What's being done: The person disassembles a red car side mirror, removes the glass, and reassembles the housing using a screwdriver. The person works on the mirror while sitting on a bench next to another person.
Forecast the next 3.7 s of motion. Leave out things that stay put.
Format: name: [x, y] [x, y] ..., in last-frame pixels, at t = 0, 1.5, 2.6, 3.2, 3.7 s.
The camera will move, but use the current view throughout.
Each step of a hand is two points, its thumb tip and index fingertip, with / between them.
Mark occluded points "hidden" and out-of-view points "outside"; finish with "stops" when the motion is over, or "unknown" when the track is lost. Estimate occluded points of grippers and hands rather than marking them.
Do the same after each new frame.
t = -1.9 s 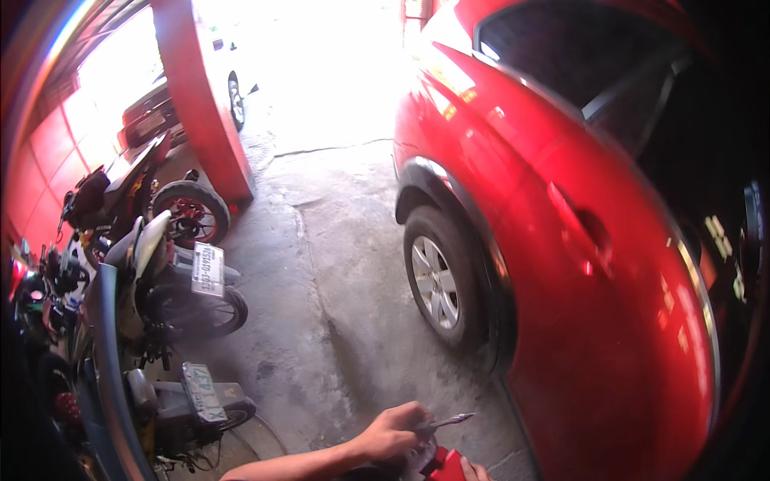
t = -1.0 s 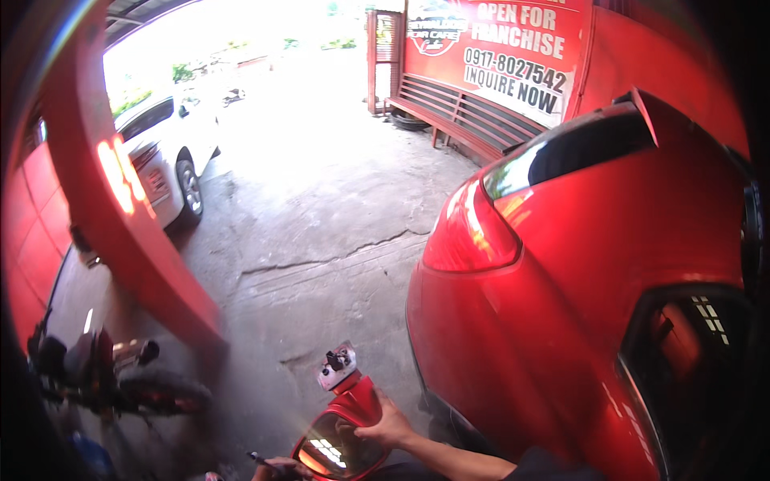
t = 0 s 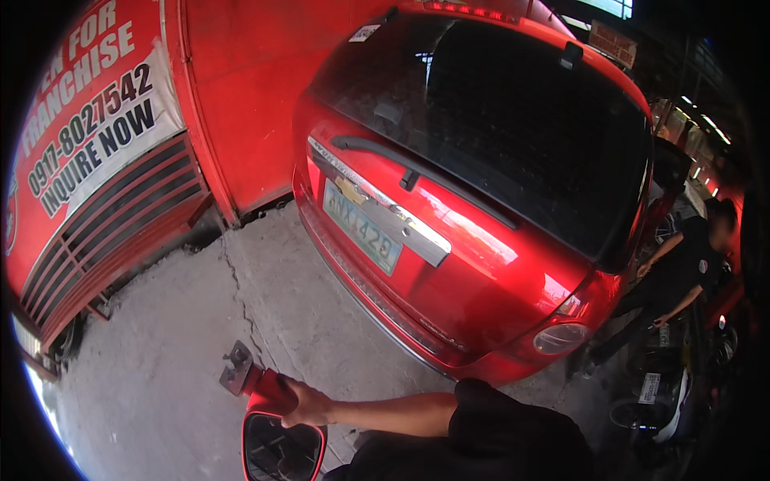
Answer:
red car side mirror: [279, 430] [90, 273] [120, 256] stops
black-handled screwdriver: hidden [81, 286] [140, 234] [142, 236] [141, 243]
black mirror base gasket plate: [237, 368] [90, 299] [134, 247] stops
left hand: outside [82, 281]/[80, 284] [136, 237]/[138, 239] [140, 235]/[143, 236] [142, 237]/[141, 245]
right hand: [285, 423]/[275, 374] [87, 267]/[86, 289] [117, 256]/[130, 259] [130, 247]/[137, 262] [136, 245]/[137, 247]

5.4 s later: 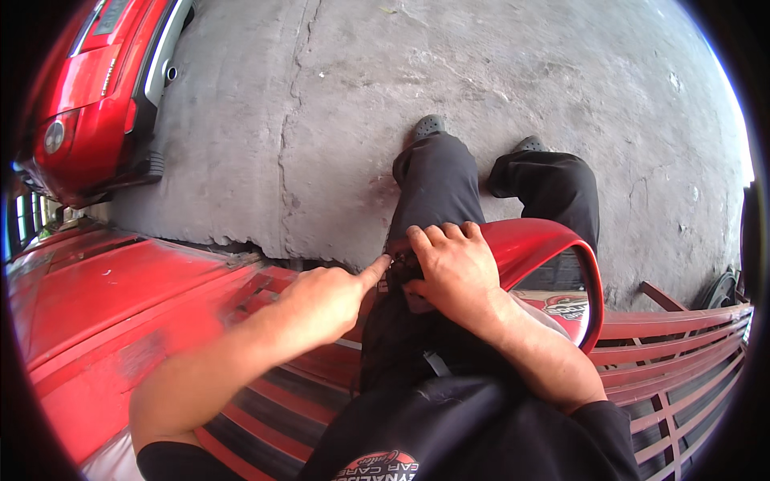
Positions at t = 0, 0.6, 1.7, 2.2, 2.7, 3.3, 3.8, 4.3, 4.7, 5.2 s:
red car side mirror: [529, 271] [520, 261] [520, 255] [516, 256] [520, 255] [525, 258] [530, 256] [548, 232] [605, 249] [636, 290]
black-handled screwdriver: hidden [350, 269] [353, 258] [355, 253] [356, 254] [366, 252] [381, 246] hidden hidden hidden
black mirror base gasket plate: [409, 279] hidden hidden hidden [394, 262] [399, 258] [402, 252] hidden hidden hidden
left hand: [350, 296]/[382, 260] [361, 288]/[352, 259] [339, 273]/[322, 264] [344, 272]/[324, 265] [349, 260]/[324, 264] [353, 250]/[326, 257] [371, 254]/[359, 243] [408, 258]/[401, 244] [491, 305]/[481, 292] [541, 288]/[523, 276]
right hand: [417, 284]/[418, 231] [387, 277]/[374, 246] [396, 266]/[392, 250] [395, 270]/[394, 251] [397, 271]/[387, 225] [401, 275]/[396, 229] [403, 271]/[398, 219] [434, 270]/[421, 208] [514, 316]/[497, 256] [552, 320]/[550, 262]

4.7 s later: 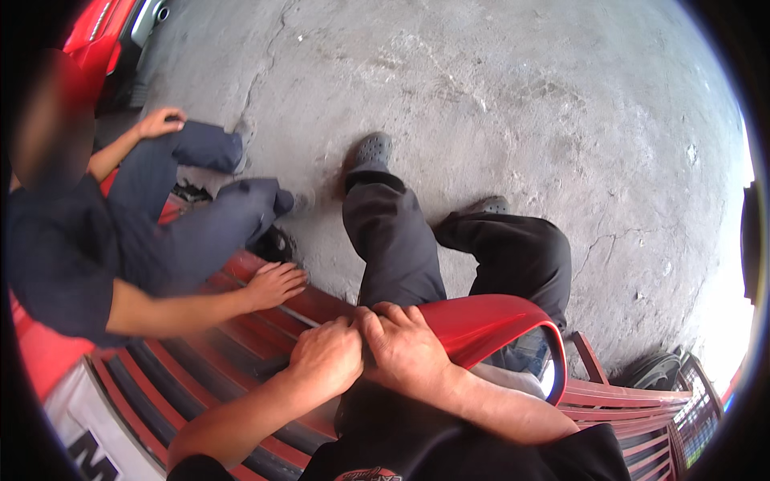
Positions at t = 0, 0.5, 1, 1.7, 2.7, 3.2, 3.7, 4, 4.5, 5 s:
red car side mirror: [493, 337] [519, 384] [532, 380] [539, 384] [545, 382] [552, 373] [553, 374] [554, 375] [552, 384] [518, 360]
black mirror base gasket plate: hidden hidden [442, 358] [454, 354] [461, 350] [464, 347] [464, 348] [464, 349] [466, 368] [411, 333]
left hand: [351, 347]/[350, 330] [415, 343]/[403, 324] [431, 333]/[416, 329] [427, 331]/[419, 329] [431, 327]/[432, 321] [433, 327]/[435, 327] [431, 329]/[433, 327] [433, 319]/[433, 319] [460, 327]/[458, 324] [408, 308]/[425, 286]
right hand: [369, 366]/[363, 308] [412, 379]/[411, 336] [433, 380]/[449, 316] [454, 379]/[466, 318] [466, 372]/[474, 327] [476, 363]/[479, 325] [473, 364]/[478, 329] [474, 362]/[478, 328] [473, 348]/[477, 321] [470, 313]/[477, 301]

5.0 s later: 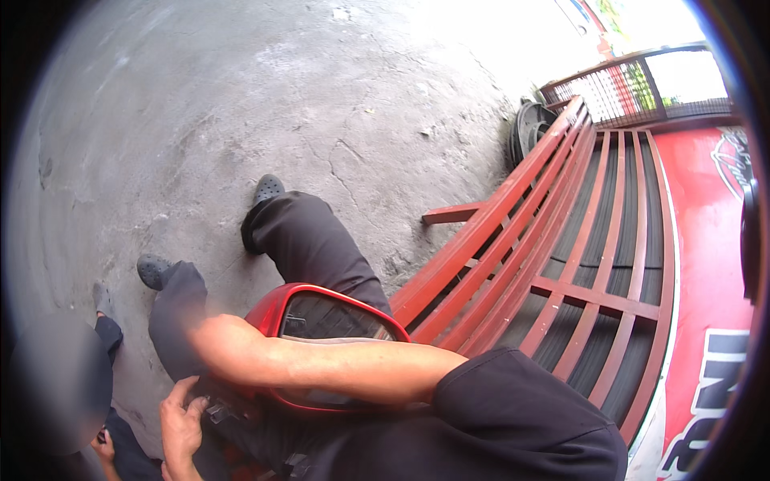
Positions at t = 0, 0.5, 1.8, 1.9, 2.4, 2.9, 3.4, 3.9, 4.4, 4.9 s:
red car side mirror: [315, 337] [322, 343] [263, 390] [248, 399] [232, 387] [228, 386] [217, 394] [247, 392] [215, 406] [218, 447]
black mirror base gasket plate: [226, 411] [239, 432] [257, 421] [266, 422] [223, 421] [223, 421] [224, 429] [231, 428] [212, 434] [193, 439]
left hand: [199, 401]/[192, 378] [215, 444]/[206, 432] [239, 432]/[241, 429] [245, 426]/[247, 422] [221, 418]/[213, 410] [240, 424]/[240, 432] [245, 428]/[250, 438] [231, 440]/[239, 439] [218, 447]/[235, 459] [202, 450]/[220, 458]
right hand: [213, 364]/[208, 352] [227, 383]/[221, 371] [218, 375]/[221, 369] [220, 384]/[221, 379] [244, 410]/[234, 406] [240, 410]/[229, 404] [241, 431]/[227, 426] [254, 405]/[238, 402] [231, 411]/[226, 407] [220, 417]/[190, 413]

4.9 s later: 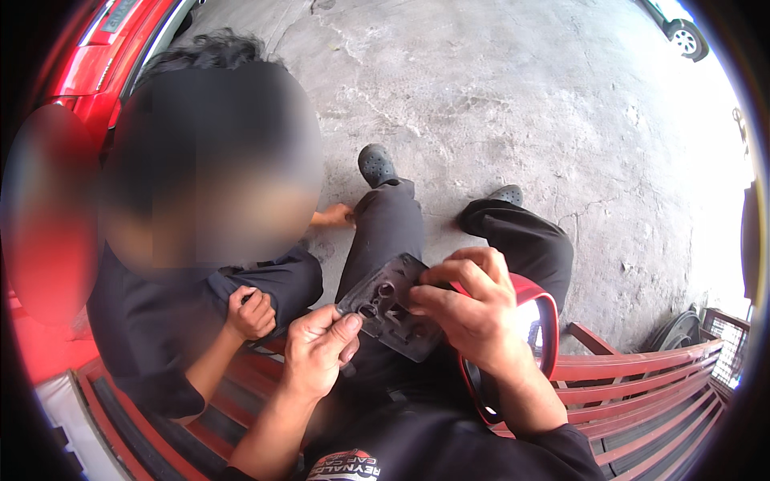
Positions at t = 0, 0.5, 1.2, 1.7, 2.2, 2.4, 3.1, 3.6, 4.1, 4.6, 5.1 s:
red car side mirror: [511, 334] [511, 334] [500, 269] [459, 255] [459, 254] [455, 255] [471, 285] [480, 321] [533, 359] [527, 353] [477, 352]
black-handled screwdriver: [348, 367] [371, 356] [442, 272] [516, 224] [499, 201] [496, 196] [497, 218] [487, 227] [522, 229] [487, 246] [454, 249]
black mirror base gasket plate: [395, 308] [412, 268] [471, 154] [360, 152] [349, 201] [353, 204] [355, 193] stops
left hand: [353, 315]/[356, 332] [361, 279]/[359, 301] [404, 153]/[419, 163] [341, 169]/[346, 173] [340, 213]/[344, 215] [343, 215]/[347, 217] [391, 207]/[389, 193] [420, 322]/[427, 265] [439, 371]/[477, 331] [416, 368]/[457, 302] [382, 362]/[399, 298]
right hand: [422, 313]/[418, 291] [499, 279]/[450, 232] [441, 306]/[428, 266] [497, 248]/[498, 221] [486, 215]/[488, 211] [478, 216]/[483, 204] [490, 242]/[484, 224] [484, 258]/[478, 242] [506, 260]/[504, 241] [475, 263]/[476, 261] [454, 269]/[446, 262]

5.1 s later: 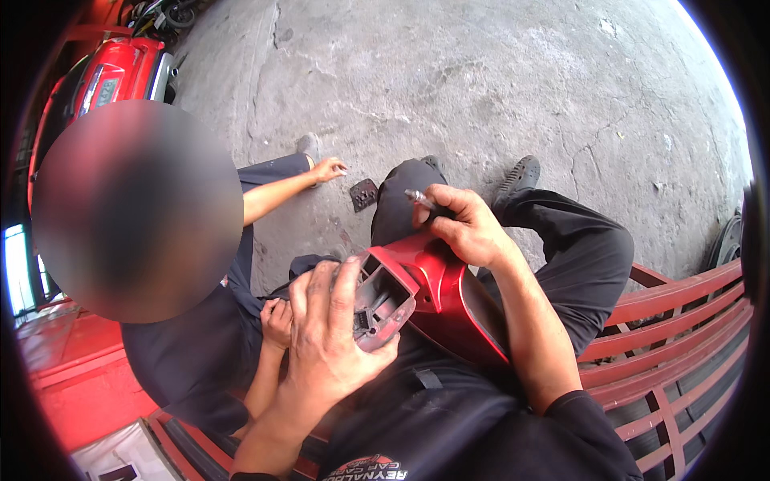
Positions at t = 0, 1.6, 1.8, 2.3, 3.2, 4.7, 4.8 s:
red car side mirror: [445, 298] [443, 289] [455, 284] [454, 278] [455, 280] [451, 271] [455, 269]
black-handled screwdriver: [430, 206] [396, 178] [399, 180] [400, 174] [406, 176] stops
left hand: [379, 335]/[357, 259] [372, 286]/[346, 224] [393, 274]/[351, 281] [379, 285]/[342, 224] [390, 276]/[359, 271] [388, 267]/[361, 227] [378, 270]/[366, 205]
right hand: [437, 226]/[425, 221] [413, 198]/[406, 192] [418, 201]/[409, 195] [419, 194]/[410, 188] [423, 195]/[414, 187] [430, 199]/[422, 181] [430, 195]/[423, 177]

